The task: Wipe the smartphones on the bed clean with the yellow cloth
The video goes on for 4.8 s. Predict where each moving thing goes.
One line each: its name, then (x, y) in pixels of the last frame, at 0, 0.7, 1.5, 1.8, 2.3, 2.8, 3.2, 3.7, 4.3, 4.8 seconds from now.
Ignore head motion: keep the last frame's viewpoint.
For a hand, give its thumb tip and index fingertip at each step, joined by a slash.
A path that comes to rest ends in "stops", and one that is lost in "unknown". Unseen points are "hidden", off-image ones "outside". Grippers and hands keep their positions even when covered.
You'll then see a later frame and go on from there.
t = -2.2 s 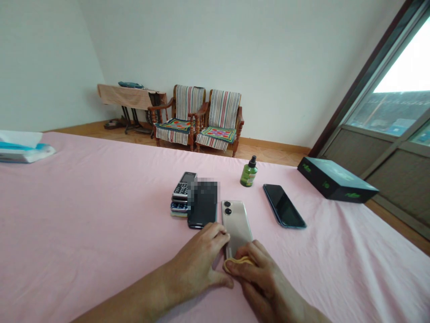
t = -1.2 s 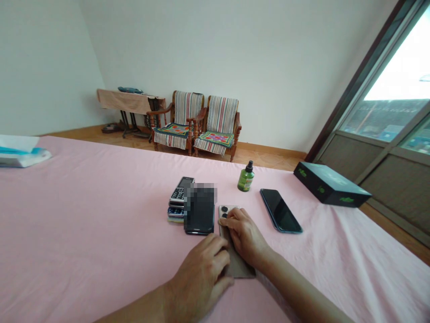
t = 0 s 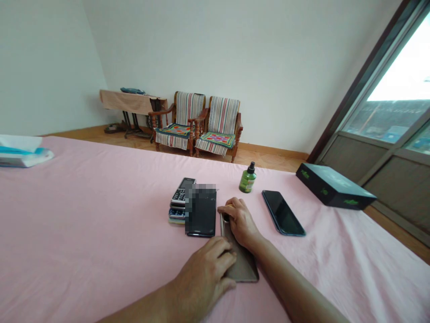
gold-backed smartphone: (238, 245) (236, 235) (237, 242) stops
yellow cloth: (236, 231) (234, 254) (238, 216) (242, 243) (249, 284) (235, 223) (228, 215) (230, 216) stops
left hand: (236, 289)/(242, 267) (231, 282)/(235, 256) (235, 289)/(236, 259) stops
right hand: (230, 212)/(216, 211) (242, 272)/(225, 277) (243, 219)/(233, 219) (251, 247)/(238, 247) (263, 288)/(248, 288) (240, 226)/(233, 226) (234, 215)/(229, 219) (235, 212)/(229, 215) (239, 216)/(230, 221) (238, 215)/(229, 220)

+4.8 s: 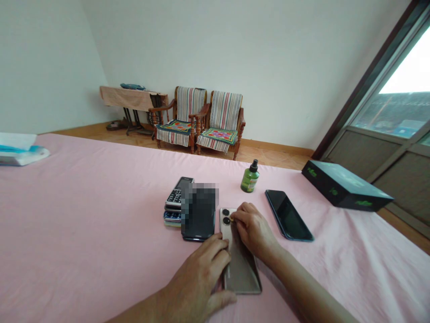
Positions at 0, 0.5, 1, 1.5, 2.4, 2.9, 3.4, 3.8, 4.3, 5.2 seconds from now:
yellow cloth: (232, 219) (232, 220) (232, 218) (231, 216) (227, 211) (226, 212) (225, 211) (224, 213) hidden hidden
left hand: (238, 303)/(238, 267) (238, 303)/(238, 266) (237, 302)/(238, 266) (237, 303)/(238, 268) (239, 308)/(238, 265) (241, 308)/(239, 267) (239, 306)/(239, 266) (240, 308)/(239, 267) (241, 307)/(240, 267) (239, 312)/(239, 264)
right hand: (239, 217)/(229, 223) (238, 219)/(229, 222) (237, 219)/(228, 221) (237, 218)/(229, 221) (234, 209)/(227, 214) (234, 207)/(225, 212) (232, 209)/(224, 212) (232, 209)/(222, 214) (233, 213)/(221, 219) (231, 223)/(221, 228)

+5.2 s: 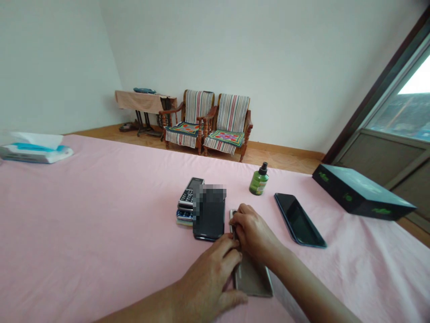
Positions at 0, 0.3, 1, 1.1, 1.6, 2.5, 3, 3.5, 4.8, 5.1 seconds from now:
yellow cloth: hidden (236, 233) (234, 228) (234, 229) (235, 228) (241, 225) (236, 219) (237, 220) (235, 218) (237, 220)
right hand: (240, 224)/(230, 229) (243, 233)/(237, 243) (244, 234)/(236, 241) (245, 234)/(235, 240) (246, 232)/(235, 238) (250, 228)/(242, 234) (245, 223)/(234, 224) (248, 223)/(237, 224) (243, 221)/(231, 222) (245, 223)/(237, 225)

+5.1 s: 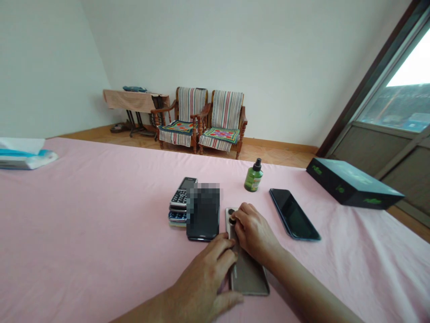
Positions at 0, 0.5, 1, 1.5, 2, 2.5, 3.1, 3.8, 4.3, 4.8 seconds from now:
gold-backed smartphone: (245, 252) (245, 251) (245, 250) (245, 250) (245, 249) (245, 248) (245, 250) (241, 241) (244, 247) (249, 251)
yellow cloth: (232, 219) (234, 216) (233, 216) (231, 217) (235, 211) (235, 211) (238, 226) (242, 252) (256, 254) (271, 264)
left hand: (244, 306)/(245, 266) (246, 304)/(246, 267) (246, 302)/(246, 266) (246, 301)/(247, 266) (246, 303)/(246, 268) (246, 301)/(246, 269) (246, 303)/(245, 269) (239, 301)/(238, 253) (244, 304)/(245, 262) (246, 304)/(246, 258)
right hand: (240, 221)/(232, 224) (241, 221)/(233, 224) (240, 219)/(232, 223) (239, 220)/(229, 221) (242, 211)/(232, 215) (242, 213)/(232, 215) (236, 216)/(224, 221) (243, 265)/(227, 270) (266, 266)/(248, 261) (257, 241)/(250, 238)

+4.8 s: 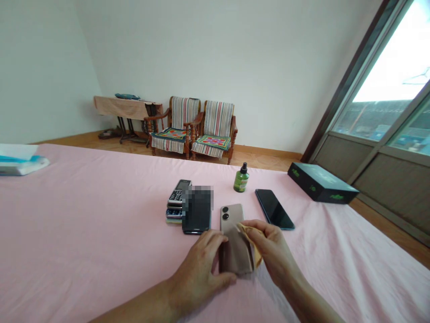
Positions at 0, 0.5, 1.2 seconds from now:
gold-backed smartphone: (236, 239) (224, 230) (233, 233)
yellow cloth: (252, 245) (248, 236) (284, 215)
left hand: (233, 281)/(234, 244) (221, 257)/(222, 219) (230, 240)/(226, 234)
right hand: (242, 228)/(237, 227) (239, 221)/(233, 221) (283, 204)/(281, 199)

